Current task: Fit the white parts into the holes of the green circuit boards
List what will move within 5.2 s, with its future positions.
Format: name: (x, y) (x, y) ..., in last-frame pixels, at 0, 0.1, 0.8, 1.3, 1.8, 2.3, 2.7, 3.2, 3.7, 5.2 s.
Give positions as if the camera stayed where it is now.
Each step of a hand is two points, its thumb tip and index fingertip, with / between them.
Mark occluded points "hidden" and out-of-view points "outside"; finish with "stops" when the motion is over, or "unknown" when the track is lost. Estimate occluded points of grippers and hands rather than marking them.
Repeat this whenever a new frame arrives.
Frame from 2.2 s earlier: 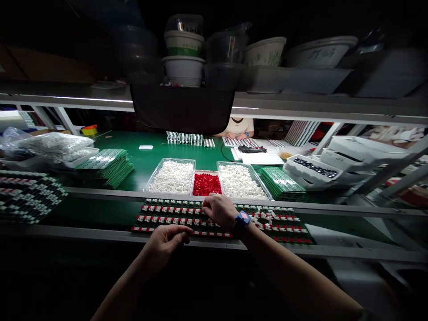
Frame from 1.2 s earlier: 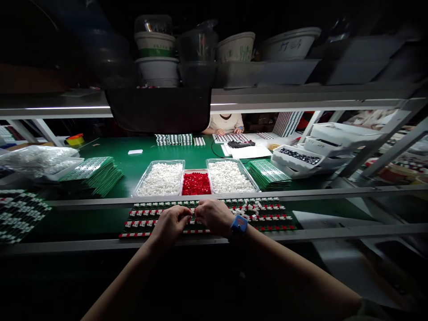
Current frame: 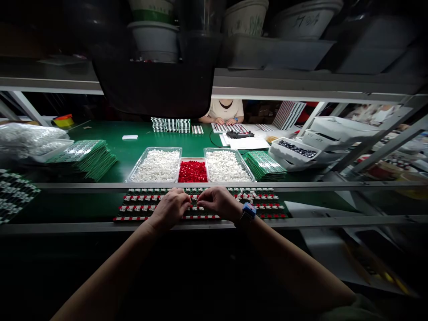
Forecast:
small white connector: hidden hidden hidden hidden hidden (188, 202) (192, 203) (191, 201) (187, 218) (200, 206)
left hand: (188, 202)/(191, 205) (188, 202)/(191, 204) (189, 203)/(192, 206) (187, 205)/(190, 207) (186, 201)/(190, 201) (188, 201)/(191, 204) (192, 202)/(193, 206) (192, 202)/(192, 204) (188, 218)/(190, 214) (169, 236)/(170, 233)
right hand: (198, 204)/(198, 206) (199, 206)/(198, 207) (197, 203)/(193, 203) (195, 202)/(194, 203) (196, 204)/(194, 205) (208, 193)/(205, 195) (228, 199)/(225, 201) (222, 199)/(221, 201) (193, 221)/(183, 217) (203, 205)/(201, 207)

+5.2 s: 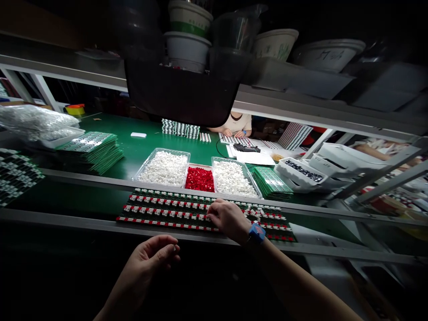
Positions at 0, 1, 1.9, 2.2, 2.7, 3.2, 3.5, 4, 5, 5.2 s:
small white connector: (177, 247) (196, 208) (196, 210) (196, 211) (199, 213) (198, 213) (198, 213) hidden hidden hidden
small white connector: hidden hidden hidden hidden hidden hidden hidden (257, 211) (254, 214) (241, 210)
left hand: (177, 246)/(176, 242) (195, 209)/(195, 210) (196, 210)/(197, 214) (195, 211)/(197, 214) (198, 211)/(198, 215) (197, 211)/(198, 215) (197, 211)/(197, 216) (231, 214)/(231, 216) (240, 212)/(236, 215) (244, 210)/(237, 213)
right hand: (210, 215)/(208, 217) (240, 220)/(237, 218) (233, 214)/(235, 217) (234, 212)/(236, 215) (238, 212)/(237, 214) (232, 214)/(233, 215) (237, 209)/(238, 212) (265, 216)/(258, 215) (259, 219)/(251, 217) (247, 215)/(240, 212)

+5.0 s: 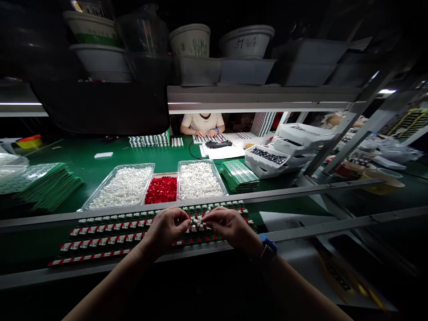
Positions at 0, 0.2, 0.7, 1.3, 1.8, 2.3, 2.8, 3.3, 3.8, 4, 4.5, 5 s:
small white connector: (202, 220) (184, 221) (166, 218) (178, 217) (177, 219) hidden hidden hidden hidden hidden hidden hidden
small white connector: (189, 221) (181, 222) (159, 237) (140, 266) (141, 263) (158, 240) (173, 226) (174, 227) hidden hidden hidden hidden
small white connector: hidden hidden hidden hidden hidden hidden (192, 218) (199, 217) (205, 216) (206, 215) (194, 213) (185, 216)
small white connector: hidden hidden hidden hidden hidden hidden hidden hidden hidden hidden (186, 219) (164, 239)
left hand: (190, 221)/(189, 225) (186, 220)/(184, 224) (156, 240)/(158, 234) (136, 266)/(146, 261) (139, 266)/(146, 258) (160, 243)/(162, 239) (171, 227)/(175, 230) (172, 227)/(174, 231) (196, 221)/(197, 222) (195, 222)/(196, 224) (184, 224)/(184, 226) (163, 238)/(162, 243)
right hand: (206, 225)/(200, 224) (191, 225)/(183, 224) (170, 223)/(165, 221) (179, 216)/(179, 220) (179, 217)/(178, 220) (194, 228)/(189, 228) (195, 219)/(193, 221) (201, 217)/(199, 219) (208, 218)/(206, 219) (209, 218)/(206, 219) (196, 214)/(195, 216) (186, 215)/(185, 218)

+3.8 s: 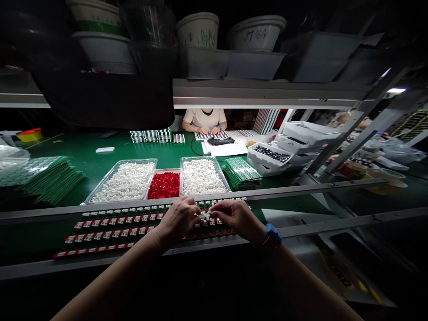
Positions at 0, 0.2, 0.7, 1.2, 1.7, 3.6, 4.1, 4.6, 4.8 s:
small white connector: (209, 211) (210, 211) (198, 209) (189, 211) hidden hidden hidden hidden hidden
small white connector: hidden hidden (190, 214) (169, 233) (169, 234) hidden hidden hidden (159, 252)
left hand: (200, 217)/(201, 218) (199, 217)/(199, 219) (189, 219)/(188, 221) (167, 232)/(167, 237) (166, 238)/(166, 242) unknown
right hand: (213, 213)/(210, 215) (214, 213)/(210, 214) (200, 209)/(199, 211) (190, 210)/(189, 213) (179, 223)/(178, 223) (191, 221)/(190, 225) (190, 222)/(190, 225) (203, 210)/(200, 211) (200, 213)/(196, 213)

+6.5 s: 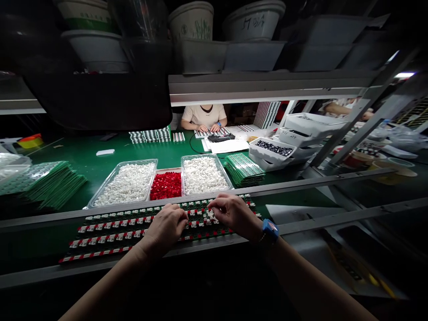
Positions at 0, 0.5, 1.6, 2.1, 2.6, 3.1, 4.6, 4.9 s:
small white connector: (187, 219) (197, 210) hidden hidden hidden hidden hidden hidden
small white connector: (209, 208) (214, 212) (212, 212) (207, 215) (204, 218) (205, 220) hidden hidden
left hand: (185, 220)/(188, 224) (196, 211)/(197, 214) (202, 212)/(202, 217) (198, 215)/(201, 218) (200, 216)/(201, 218) (203, 222)/(200, 223) (206, 206)/(208, 213) (207, 206)/(208, 212)
right hand: (214, 209)/(208, 211) (220, 213)/(215, 214) (217, 217)/(211, 215) (210, 218)/(208, 219) (206, 219)/(207, 220) (209, 216)/(208, 220) (228, 215)/(227, 219) (228, 216)/(226, 219)

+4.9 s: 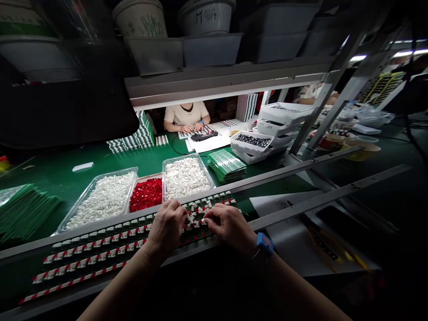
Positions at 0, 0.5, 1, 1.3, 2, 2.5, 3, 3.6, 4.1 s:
small white connector: (203, 220) (203, 221) (192, 230) (179, 263) (181, 230) (179, 232) hidden hidden hidden
left hand: (185, 212)/(187, 218) (189, 225)/(189, 227) (190, 238)/(191, 237) (184, 268)/(192, 271) (154, 291)/(164, 284) (138, 299)/(152, 287) (142, 290)/(156, 287) (140, 295)/(151, 287) (136, 299)/(148, 292)
right hand: (206, 219)/(205, 223) (206, 219)/(204, 223) (197, 230)/(193, 232) (184, 264)/(179, 262) (184, 226)/(184, 230) (182, 228)/(182, 233) (182, 224)/(179, 226) (184, 240)/(179, 243) (184, 242)/(185, 245)

